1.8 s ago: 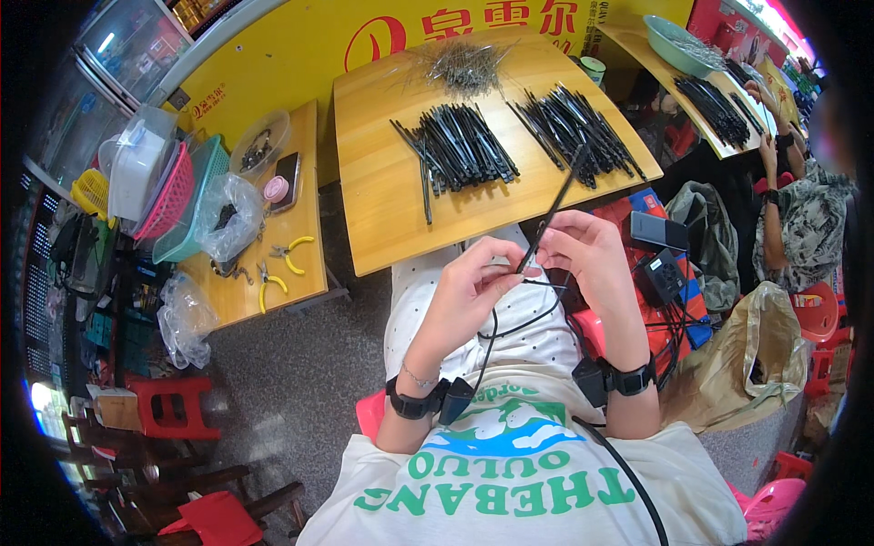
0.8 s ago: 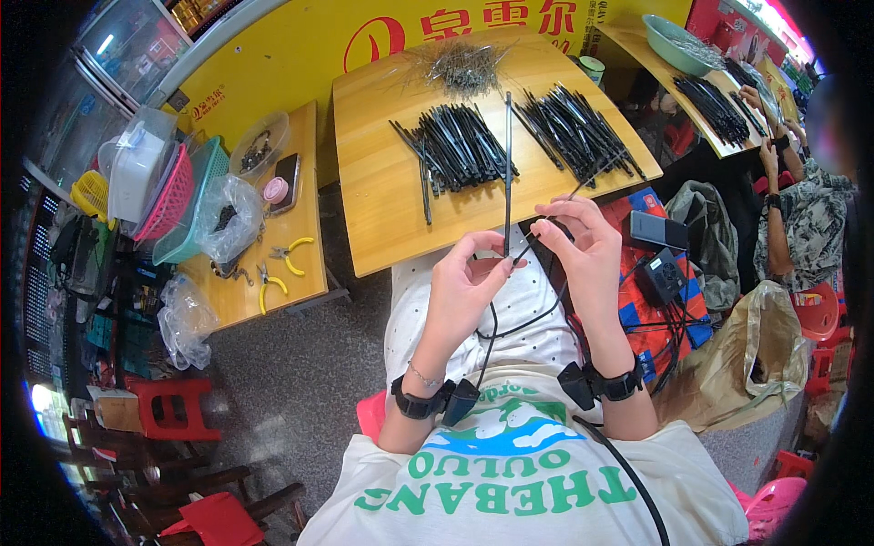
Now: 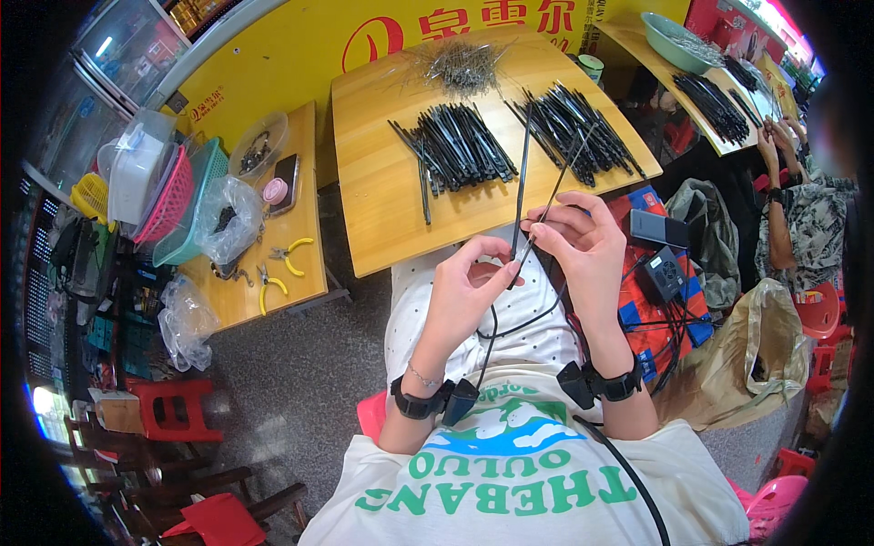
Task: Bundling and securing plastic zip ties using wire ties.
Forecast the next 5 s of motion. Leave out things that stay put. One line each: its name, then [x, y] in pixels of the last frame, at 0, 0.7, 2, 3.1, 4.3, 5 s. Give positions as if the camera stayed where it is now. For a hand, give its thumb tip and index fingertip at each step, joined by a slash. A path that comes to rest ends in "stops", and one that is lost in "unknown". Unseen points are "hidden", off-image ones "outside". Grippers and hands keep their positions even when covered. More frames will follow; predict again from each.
black hinged plastic strip pair: [520, 198] [545, 215] hidden hidden hidden hidden
thin metal wire: [563, 173] [576, 187] hidden hidden hidden hidden
black hinged plastic strip pair: [423, 191] [423, 191] [408, 179] [380, 169] [404, 176] [417, 166]
left hand: [517, 268]/[510, 255] [519, 276]/[513, 263] [421, 209]/[415, 200] [407, 228]/[400, 219] [437, 229]/[433, 226] [454, 217]/[441, 198]
right hand: [541, 227]/[555, 199] [550, 222]/[554, 219] [489, 151]/[489, 135] [531, 91]/[537, 93] [546, 84]/[547, 84] [558, 52]/[562, 50]

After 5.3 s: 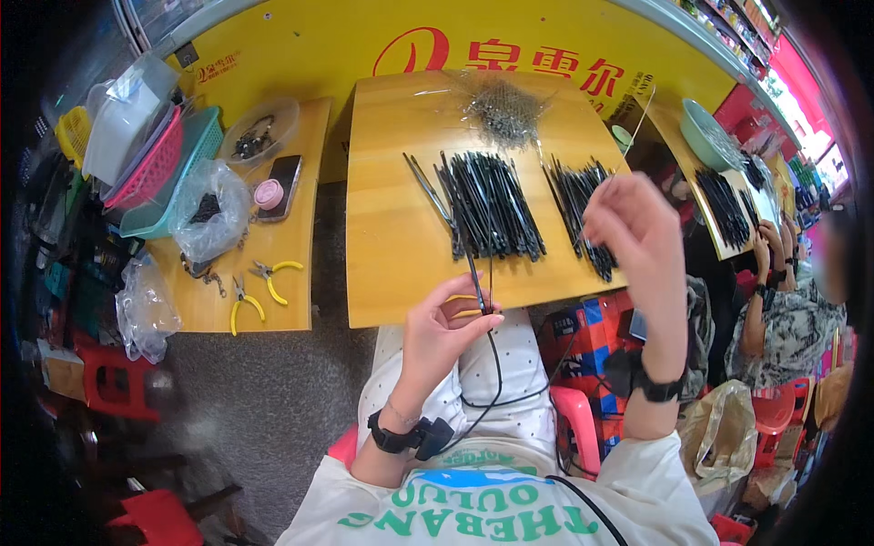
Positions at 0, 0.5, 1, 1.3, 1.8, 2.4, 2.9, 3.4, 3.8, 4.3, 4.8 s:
black hinged plastic strip pair: [472, 266] [498, 301] [539, 296] [547, 266] [573, 298] [584, 306] [579, 302] [493, 274] [538, 266] [569, 287] [565, 303]
thin metal wire: [628, 147] [639, 285] [644, 278] [592, 265] [563, 292] [558, 280] [569, 281] [597, 301] [608, 280] [605, 278] [612, 284]
left hand: [491, 318]/[476, 276] [522, 353]/[518, 334] [518, 351]/[510, 331] [517, 348]/[511, 327] [527, 371]/[524, 352] [528, 375]/[527, 359] [528, 372]/[526, 355] [502, 329]/[488, 315] [525, 346]/[514, 329] [527, 347]/[522, 334] [526, 347]/[520, 334]
right hand: [594, 210]/[598, 199] [600, 315]/[600, 308] [588, 322]/[590, 309] [567, 316]/[572, 305] [563, 317]/[556, 306] [551, 320]/[544, 306] [557, 315]/[550, 304] [552, 324]/[559, 313] [563, 316]/[571, 300] [571, 314]/[587, 283] [580, 302]/[575, 299]

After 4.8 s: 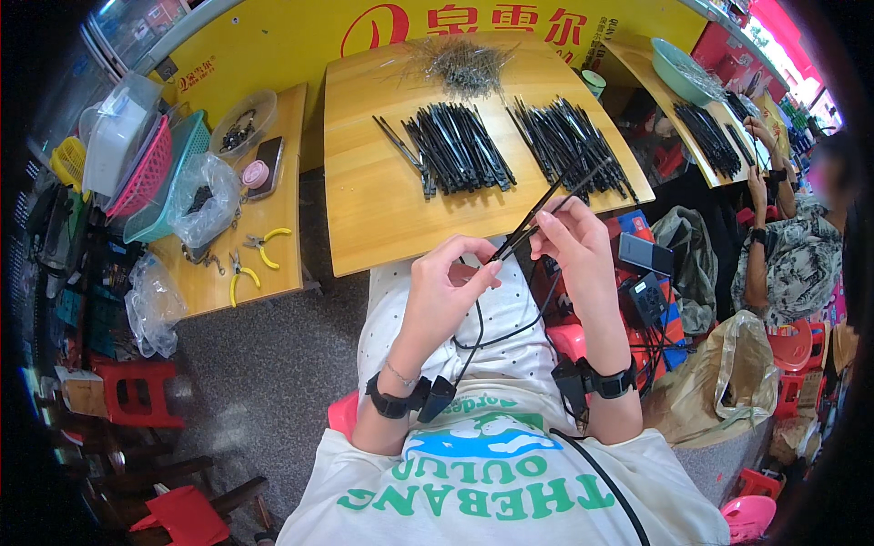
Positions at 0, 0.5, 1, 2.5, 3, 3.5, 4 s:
black hinged plastic strip pair: [530, 218] [532, 234] [527, 224] [528, 225] [520, 191] [564, 129] hidden
black hinged plastic strip pair: [403, 150] [403, 150] [403, 150] [403, 150] [403, 150] [403, 150] [390, 133]
left hand: [498, 269]/[491, 257] [496, 273]/[494, 257] [495, 267]/[488, 256] [499, 270]/[494, 258] [498, 264]/[490, 249] [430, 218]/[427, 203] [409, 157]/[402, 159]
right hand: [543, 214]/[539, 213] [542, 221]/[536, 214] [542, 216]/[532, 211] [537, 222]/[539, 218] [508, 218]/[508, 217] [556, 149]/[563, 143] [448, 164]/[478, 132]

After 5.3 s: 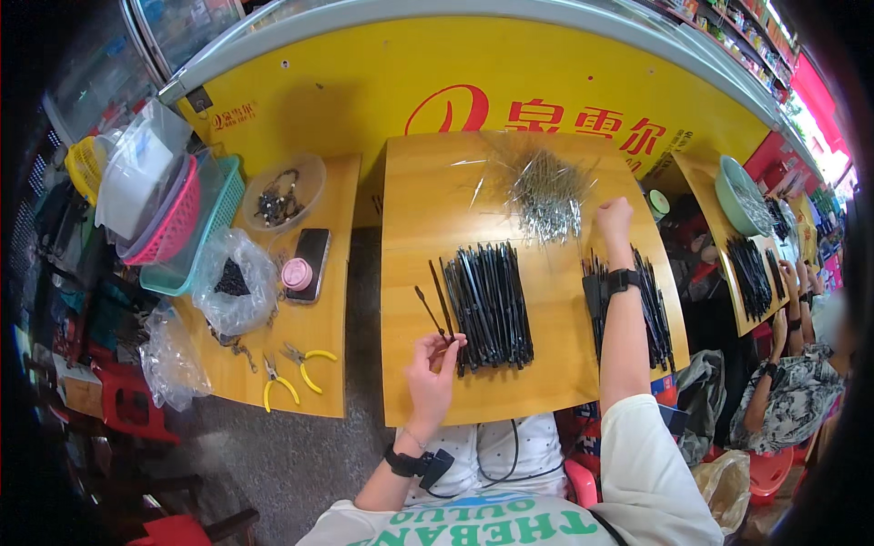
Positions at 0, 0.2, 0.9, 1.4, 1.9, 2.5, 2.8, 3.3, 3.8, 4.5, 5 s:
black hinged plastic strip pair: [438, 306] [428, 302] [434, 301] [431, 295] [455, 332] [546, 458] [533, 450] [572, 448] [585, 449] [538, 442] [577, 434]
thin metal wire: hidden hidden hidden hidden [612, 377] [649, 448] [619, 421] [582, 422] [586, 425] [623, 420] [611, 409]
left hand: [451, 346]/[445, 340] [454, 347]/[446, 340] [459, 346]/[450, 337] [452, 345]/[448, 335] [483, 390]/[474, 367] [551, 485]/[554, 476] [542, 478]/[540, 473] [548, 485]/[550, 484] [554, 491]/[557, 489] [538, 466]/[531, 442] [546, 468]/[544, 443]
right hand: [599, 208]/[599, 209] [607, 203]/[609, 203] [592, 221]/[596, 223] [607, 265]/[609, 260] [558, 435]/[553, 430] [586, 478]/[588, 473] [576, 465]/[575, 458] [563, 465]/[558, 450] [563, 465]/[555, 453] [571, 451]/[575, 441] [571, 447]/[586, 427]

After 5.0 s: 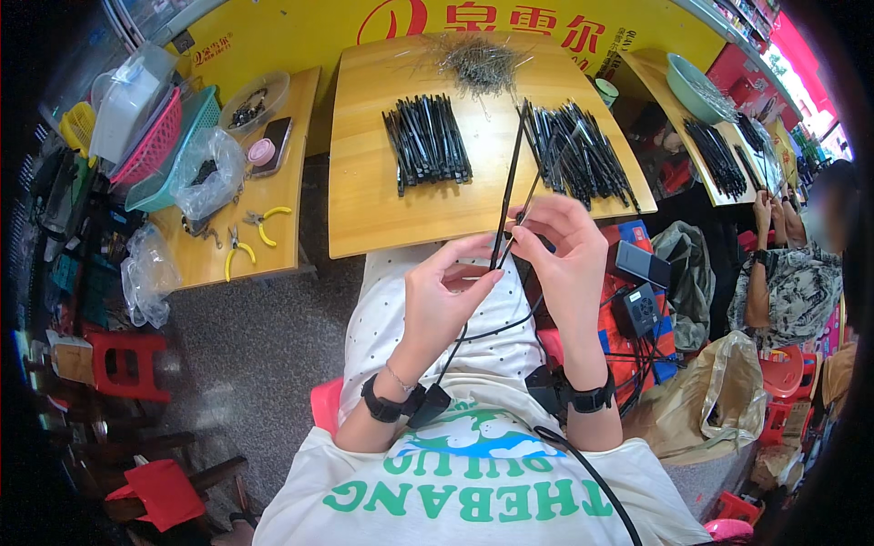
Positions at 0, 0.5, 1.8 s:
black hinged plastic strip pair: [509, 188] [514, 190] [492, 176]
right hand: [517, 230]/[528, 204] [525, 219]/[520, 208] [494, 217]/[497, 198]

